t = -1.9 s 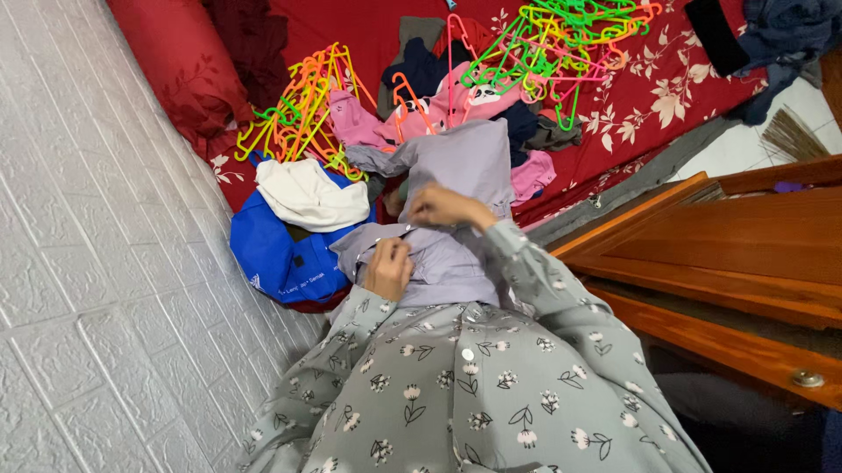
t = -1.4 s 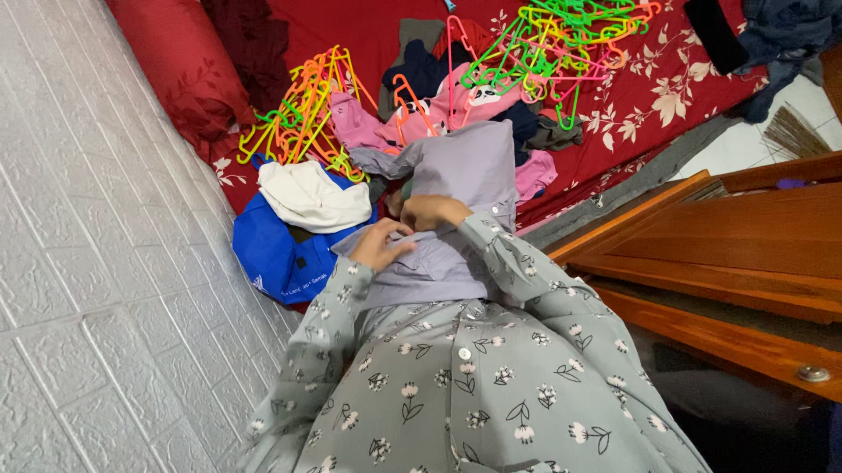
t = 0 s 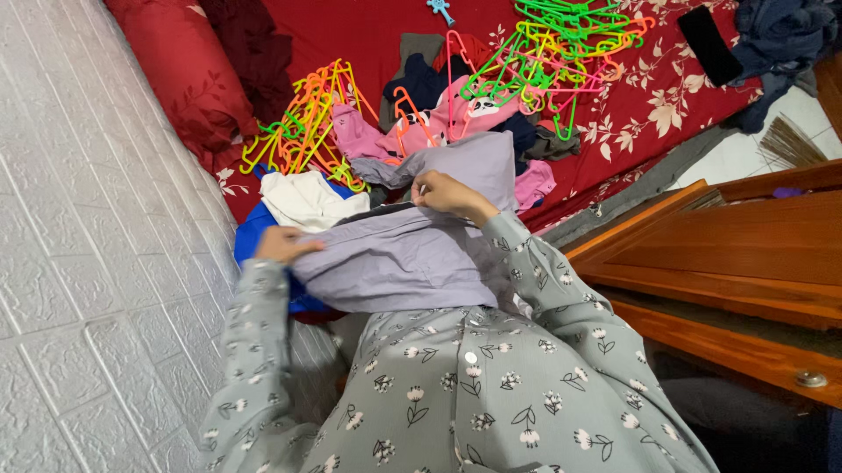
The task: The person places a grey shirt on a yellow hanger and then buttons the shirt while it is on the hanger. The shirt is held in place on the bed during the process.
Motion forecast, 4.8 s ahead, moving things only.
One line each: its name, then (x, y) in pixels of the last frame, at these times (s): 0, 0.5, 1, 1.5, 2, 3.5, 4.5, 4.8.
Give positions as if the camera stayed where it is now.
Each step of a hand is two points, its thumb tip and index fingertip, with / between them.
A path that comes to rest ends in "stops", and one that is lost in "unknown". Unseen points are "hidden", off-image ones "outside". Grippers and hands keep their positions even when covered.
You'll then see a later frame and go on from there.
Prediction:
lavender-grey button-up shirt: (434, 239) (445, 238) stops
left hand: (322, 244)/(309, 241) (408, 211)/(406, 200) (438, 220)/(429, 209) (430, 218)/(425, 203) (426, 211)/(423, 205) (427, 207)/(410, 184) (437, 209)/(423, 190) (437, 211)/(431, 196)
right hand: (420, 202)/(419, 202) (421, 196)/(420, 194) (430, 194)/(430, 192) (435, 200)/(428, 200) stops

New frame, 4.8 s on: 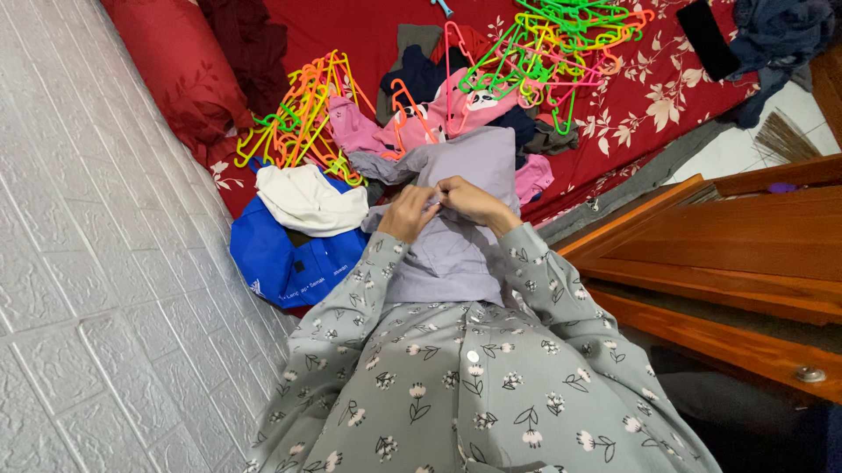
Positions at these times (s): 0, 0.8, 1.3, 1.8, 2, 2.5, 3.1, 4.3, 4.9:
lavender-grey button-up shirt: (451, 235) (451, 235) (448, 244) (433, 242) (434, 238) (431, 231) stops
left hand: (437, 207)/(432, 192) (396, 246)/(385, 238) (412, 285)/(416, 274) (387, 249)/(383, 241) (384, 249)/(380, 242) (377, 229)/(374, 220) (383, 208)/(377, 203) (394, 206)/(388, 197) (384, 203)/(383, 197)
right hand: (439, 198)/(435, 203) (438, 202)/(438, 199) (411, 233)/(405, 231) (414, 220)/(415, 214) (419, 221)/(419, 213) (380, 204)/(379, 200) (388, 203)/(385, 202) (400, 196)/(395, 194) (393, 203)/(389, 197)

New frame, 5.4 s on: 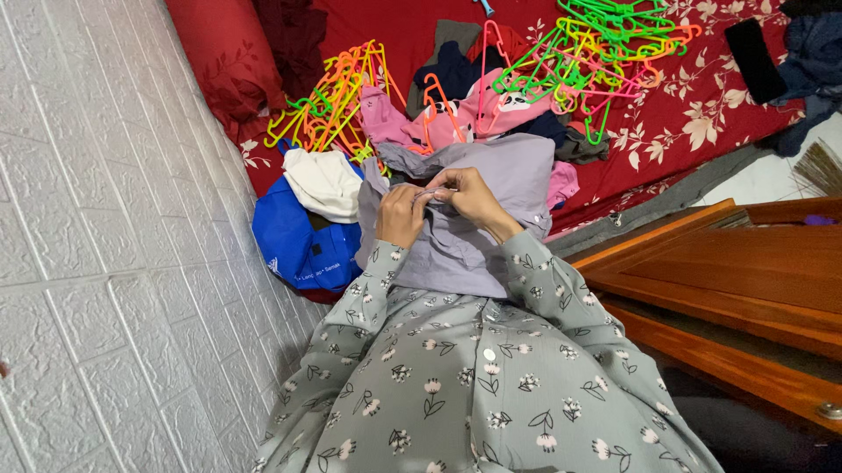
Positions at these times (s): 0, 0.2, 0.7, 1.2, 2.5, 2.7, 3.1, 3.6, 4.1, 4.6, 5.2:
lavender-grey button-up shirt: (460, 231) (461, 231) (463, 231) (464, 234) (489, 210) (466, 239) stops
left hand: (426, 195)/(421, 194) (430, 197)/(423, 195) (430, 201)/(426, 197) (426, 202)/(423, 201) (422, 200)/(421, 198) (423, 203)/(420, 198) (429, 204)/(425, 199) (422, 207)/(423, 202) (429, 211)/(426, 202) (436, 207)/(429, 200) (443, 220)/(433, 214)
right hand: (435, 195)/(430, 191) (438, 196)/(429, 192) (438, 198)/(436, 196) (444, 198)/(436, 199) (438, 202)/(432, 202) (436, 202)/(430, 203) (437, 211)/(434, 201) (439, 213)/(434, 208) (441, 210)/(438, 209) (445, 208)/(442, 207) (454, 218)/(449, 210)

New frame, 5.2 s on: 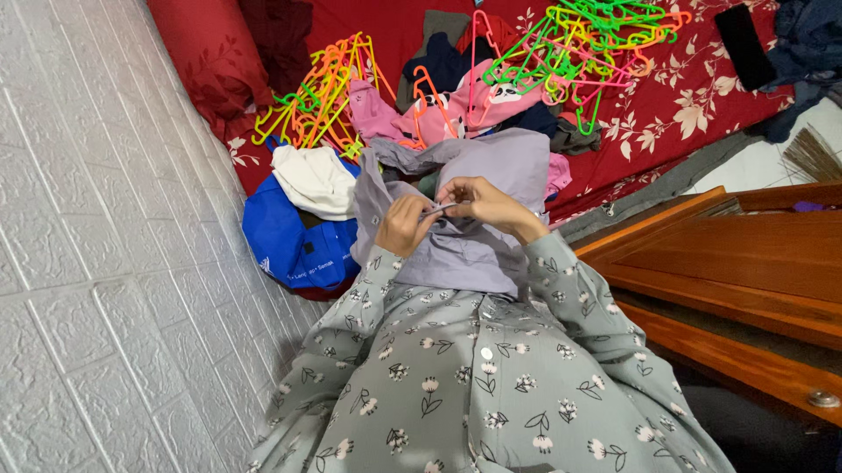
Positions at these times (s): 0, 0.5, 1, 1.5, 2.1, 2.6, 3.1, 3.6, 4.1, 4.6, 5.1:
lavender-grey button-up shirt: (463, 233) (464, 234) (454, 221) (463, 238) (462, 224) (465, 215) (468, 215) (464, 213) (452, 233) stops
left hand: (437, 215)/(427, 209) (443, 217)/(431, 210) (421, 274)/(425, 266) (423, 280)/(425, 270) (418, 255)/(419, 256) (423, 199)/(422, 200) (399, 153)/(407, 149) (415, 255)/(414, 248) (395, 232)/(392, 224) (395, 223)/(392, 216) (403, 222)/(400, 211)
right hand: (449, 213)/(442, 205) (447, 209)/(448, 209) (459, 246)/(464, 244) (423, 215)/(427, 213) (453, 191)/(445, 189) (475, 215)/(472, 208) (481, 222)/(482, 214) (477, 216)/(474, 209) (407, 202)/(409, 198) (404, 213)/(402, 210) (411, 208)/(410, 214)

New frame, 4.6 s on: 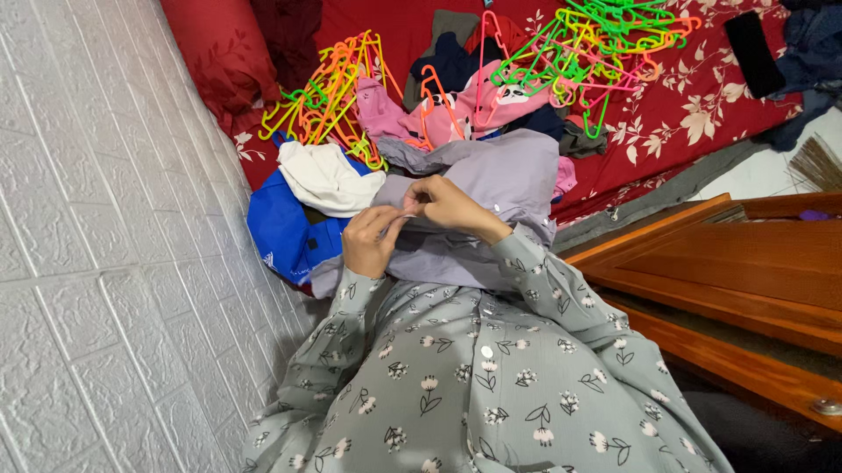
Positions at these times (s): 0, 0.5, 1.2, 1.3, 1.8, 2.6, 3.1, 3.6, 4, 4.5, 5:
lavender-grey button-up shirt: (463, 236) (464, 234) (464, 236) (464, 236) (466, 237) (494, 202) (496, 202) (500, 203) (480, 199) (488, 209) (488, 205)
left hand: (404, 220)/(401, 213) (412, 220)/(409, 209) (416, 207)/(413, 201) (416, 207)/(412, 199) (417, 213)/(413, 201) (415, 205)/(414, 198) (420, 204)/(417, 196) (431, 212)/(421, 199) (417, 266)/(418, 257) (400, 271)/(391, 258) (370, 249)/(373, 242)
right hand: (412, 211)/(411, 208) (419, 207)/(419, 212) (426, 208)/(422, 201) (426, 209)/(423, 202) (429, 212)/(424, 204) (433, 206)/(424, 201) (429, 201)/(430, 198) (436, 204)/(435, 204) (462, 245)/(448, 241) (440, 240)/(428, 222) (432, 218)/(427, 212)

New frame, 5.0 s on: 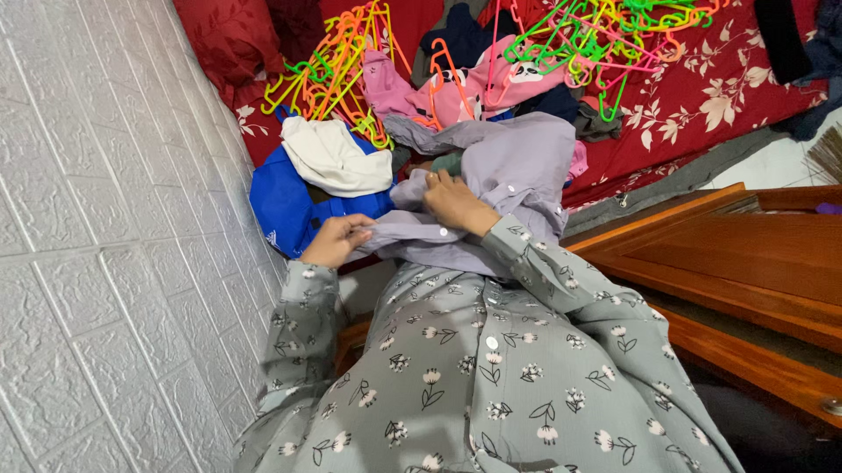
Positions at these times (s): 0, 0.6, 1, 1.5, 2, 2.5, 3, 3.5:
lavender-grey button-up shirt: (492, 194) (487, 191) (492, 190) (489, 185) (480, 182) (481, 181) (488, 177) (494, 178)
left hand: (371, 235)/(375, 229) (375, 224)/(370, 213) (386, 208)/(383, 197) (392, 204)/(386, 196) (394, 207)/(386, 199) (393, 205)/(380, 197) (395, 197)/(388, 192) (404, 201)/(397, 195)
right hand: (435, 206)/(430, 199) (389, 189)/(392, 184) (393, 198)/(392, 191) (398, 195)/(398, 190) (398, 189)/(397, 182) (397, 196)/(397, 192) (405, 192)/(403, 193) (411, 190)/(409, 191)

